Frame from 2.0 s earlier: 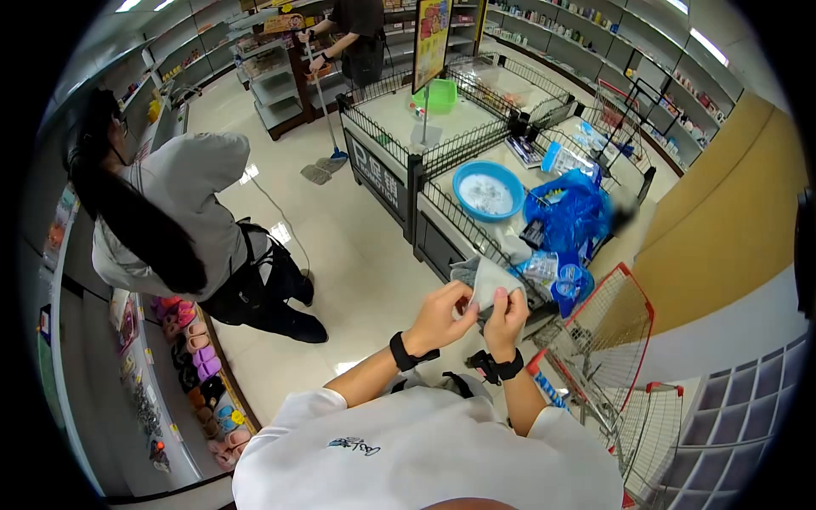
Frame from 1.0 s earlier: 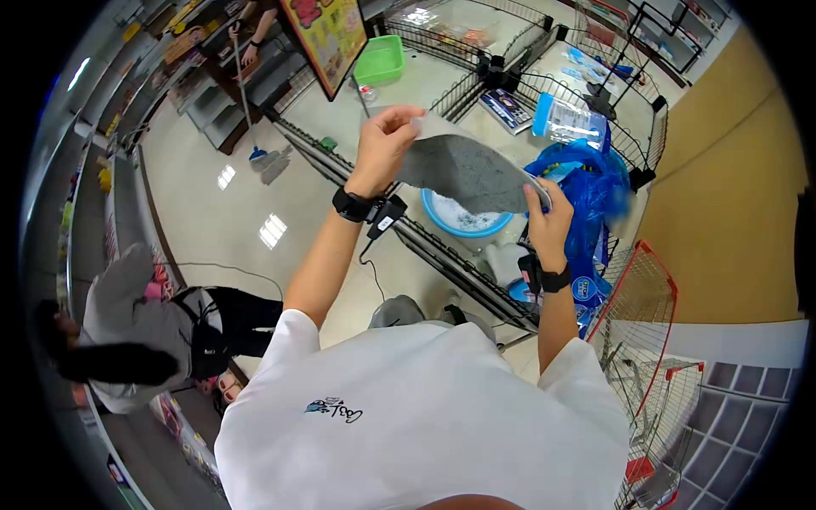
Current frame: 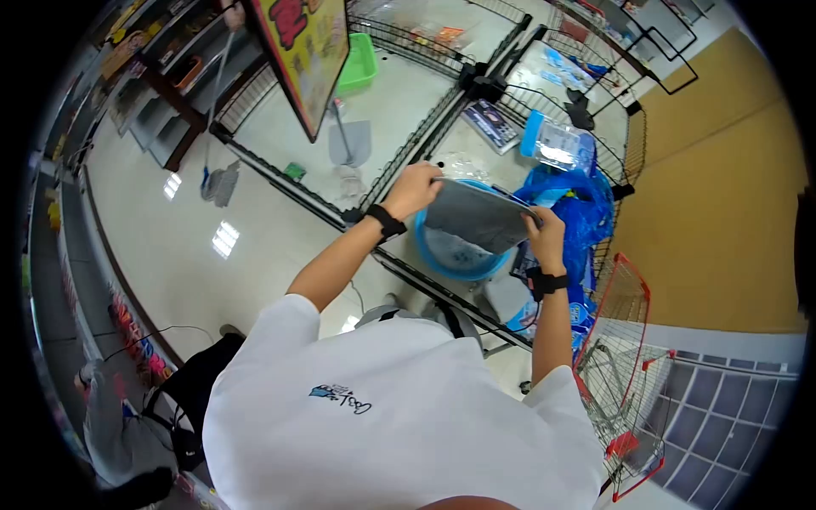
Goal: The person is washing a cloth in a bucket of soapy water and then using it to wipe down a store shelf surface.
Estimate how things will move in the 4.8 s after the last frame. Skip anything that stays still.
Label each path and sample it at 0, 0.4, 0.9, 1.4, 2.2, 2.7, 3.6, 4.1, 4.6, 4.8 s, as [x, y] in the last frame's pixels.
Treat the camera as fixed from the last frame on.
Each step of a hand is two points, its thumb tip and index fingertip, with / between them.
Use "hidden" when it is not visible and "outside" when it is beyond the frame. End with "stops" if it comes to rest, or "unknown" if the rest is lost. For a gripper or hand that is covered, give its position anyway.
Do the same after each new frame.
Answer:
gray cleaning cloth: [476, 215] [485, 214] [466, 226] [459, 231] [473, 224] [491, 218] [486, 214] [456, 234] stops
left hand: [445, 182]/[445, 177] [449, 204]/[450, 202] [442, 236]/[442, 234] [444, 233]/[441, 227] [434, 213]/[436, 212] [452, 190]/[453, 187] [456, 195]/[454, 190] [445, 236]/[446, 233] [443, 235]/[440, 236] [440, 233]/[439, 234]
right hand: [531, 213]/[532, 209] [513, 231]/[509, 226] [481, 241]/[476, 237] [468, 239]/[466, 236] [499, 242]/[500, 239] [529, 229]/[529, 224] [517, 211]/[517, 206] [465, 238]/[463, 238] [463, 236]/[464, 238] [465, 243]/[462, 244]

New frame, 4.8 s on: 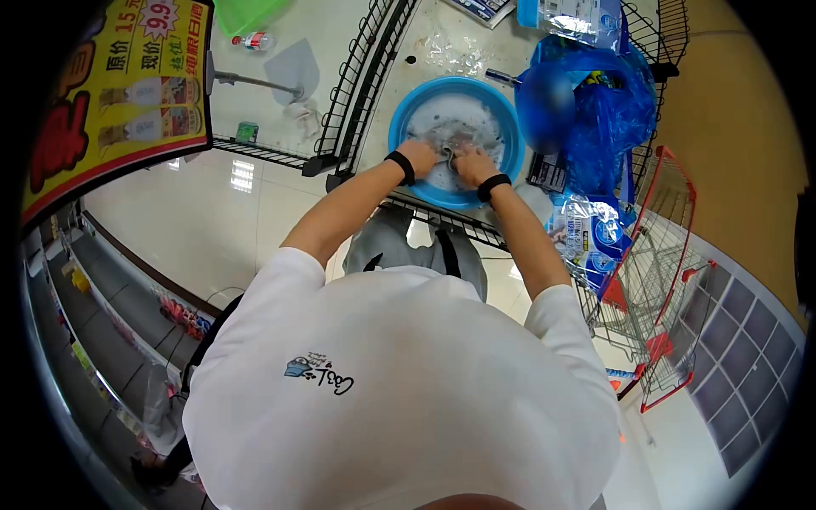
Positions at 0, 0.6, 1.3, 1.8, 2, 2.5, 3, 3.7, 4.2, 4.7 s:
gray cleaning cloth: [447, 153] [461, 148] [471, 162] [482, 169] [469, 153] [451, 147] [450, 155] [460, 158] [467, 158] [474, 182]
left hand: [425, 161]/[425, 159] [419, 134]/[415, 135] [390, 134]/[388, 135] [366, 150]/[364, 144] [391, 136]/[389, 133] [426, 149]/[435, 139] [426, 154]/[435, 151] [409, 146]/[410, 143] [397, 127]/[393, 130] [409, 137]/[400, 133]
right hand: [460, 164]/[459, 163] [502, 148]/[503, 148] [538, 169]/[535, 161] [556, 185]/[554, 170] [534, 158]/[532, 147] [480, 161]/[476, 156] [471, 164]/[467, 162] [504, 162]/[504, 161] [534, 163]/[532, 158] [547, 185]/[546, 179]

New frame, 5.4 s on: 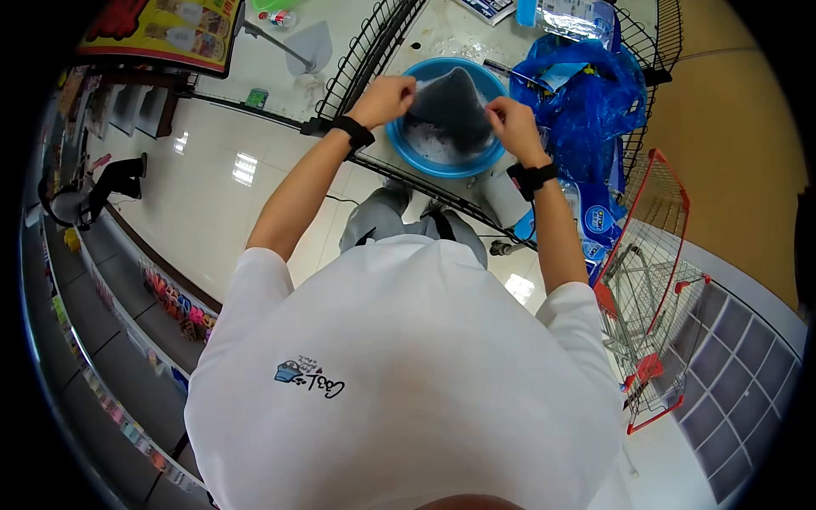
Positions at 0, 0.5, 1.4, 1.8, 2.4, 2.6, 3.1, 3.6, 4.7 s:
gray cleaning cloth: [450, 106] [442, 126] [446, 132] [448, 113] [456, 99] [458, 94] [447, 111] [444, 126] [439, 130]
left hand: [412, 93]/[412, 89] [433, 131]/[432, 129] [424, 133]/[429, 134] [420, 90]/[415, 87] [408, 55]/[399, 56] [409, 54]/[401, 54] [419, 104]/[420, 100] [428, 130]/[433, 127] [415, 125]/[416, 125]
right hand: [489, 107]/[488, 104] [457, 133]/[448, 121] [458, 142]/[457, 142] [484, 116]/[482, 112] [519, 92]/[520, 93] [521, 90]/[523, 92] [477, 118]/[478, 113] [457, 139]/[452, 132] [453, 146]/[452, 145]

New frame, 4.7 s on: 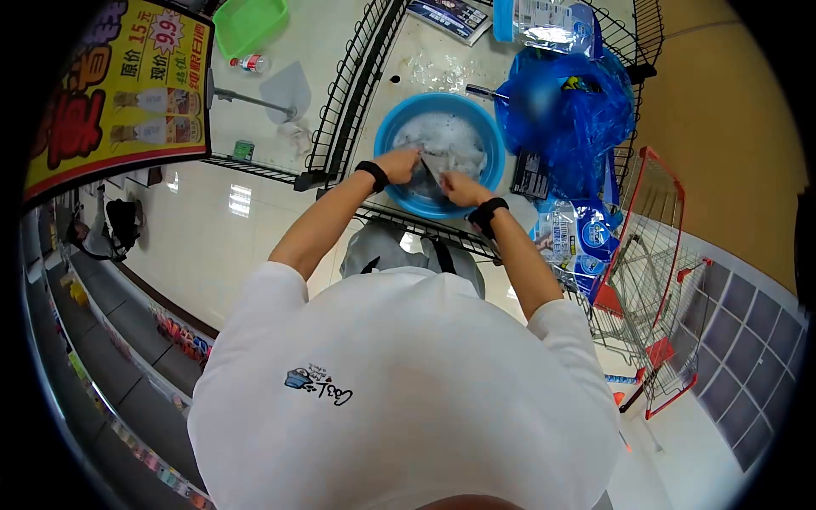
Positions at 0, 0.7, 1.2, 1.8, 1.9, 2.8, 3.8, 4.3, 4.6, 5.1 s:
gray cleaning cloth: [430, 171] [442, 161] [449, 157] [434, 159] [435, 163] [433, 165] [437, 152] [443, 158] [449, 153] [445, 150]
left hand: [406, 169]/[406, 167] [387, 133]/[383, 132] [388, 120]/[382, 121] [415, 166]/[417, 162] [411, 176]/[414, 170] [412, 164]/[423, 156] [414, 148]/[413, 146] [407, 131]/[401, 130] [398, 120]/[393, 118] [378, 120]/[374, 119]
right hand: [446, 185]/[444, 184] [490, 158]/[495, 158] [512, 149]/[512, 146] [455, 168]/[451, 160] [449, 173]/[442, 164] [448, 169]/[443, 166] [462, 162]/[462, 160] [488, 153]/[491, 151] [508, 148]/[509, 144] [514, 133]/[515, 132]

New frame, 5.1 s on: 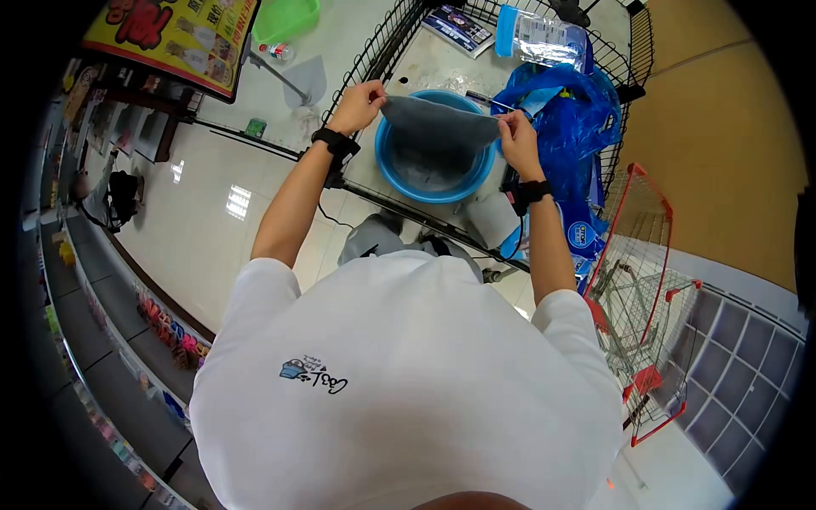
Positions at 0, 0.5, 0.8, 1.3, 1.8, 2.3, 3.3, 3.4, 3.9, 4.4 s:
gray cleaning cloth: [439, 126] [429, 152] [429, 158] [428, 151] [437, 151] [437, 141] [441, 130] [438, 132] [431, 149] [429, 161]
left hand: [384, 95]/[381, 94] [405, 158]/[410, 156] [408, 155]/[413, 154] [405, 153]/[412, 152] [404, 130]/[404, 128] [398, 113]/[395, 111] [405, 93]/[399, 94] [403, 101]/[398, 102] [416, 147]/[419, 143] [413, 158]/[419, 154]
right hand: [501, 117]/[503, 117] [443, 160]/[439, 157] [442, 163]/[442, 163] [445, 159]/[441, 157] [471, 153]/[474, 151] [481, 141]/[485, 140] [487, 117]/[490, 119] [483, 122]/[487, 122] [443, 148]/[442, 144] [439, 163]/[436, 159]

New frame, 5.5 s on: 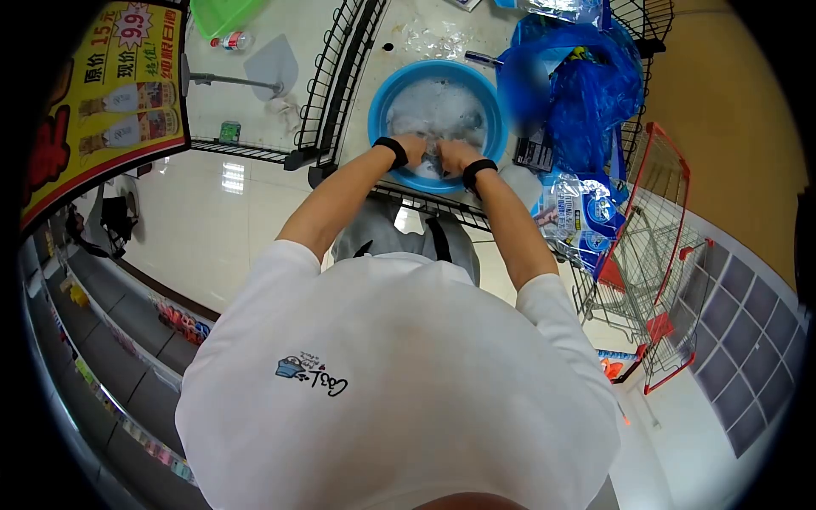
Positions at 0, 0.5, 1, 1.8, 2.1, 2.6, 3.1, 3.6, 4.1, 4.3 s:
gray cleaning cloth: [432, 156] [433, 144] [440, 142] [437, 132] [431, 128] [432, 141] [433, 139] [435, 133] [451, 136] [452, 138]
left hand: [415, 154]/[416, 152] [402, 137]/[406, 133] [392, 117]/[388, 114] [395, 109]/[389, 110] [412, 130]/[412, 126] [416, 143]/[424, 137] [416, 143]/[424, 140] [386, 116]/[381, 115] [395, 99]/[385, 100] [416, 99]/[406, 98]
right hand: [446, 158]/[440, 151] [460, 136]/[462, 135] [485, 129]/[488, 125] [485, 114]/[487, 113] [452, 131]/[449, 125] [443, 144]/[438, 138] [445, 143]/[442, 137] [490, 125]/[496, 125] [515, 115]/[517, 117] [498, 113]/[501, 113]

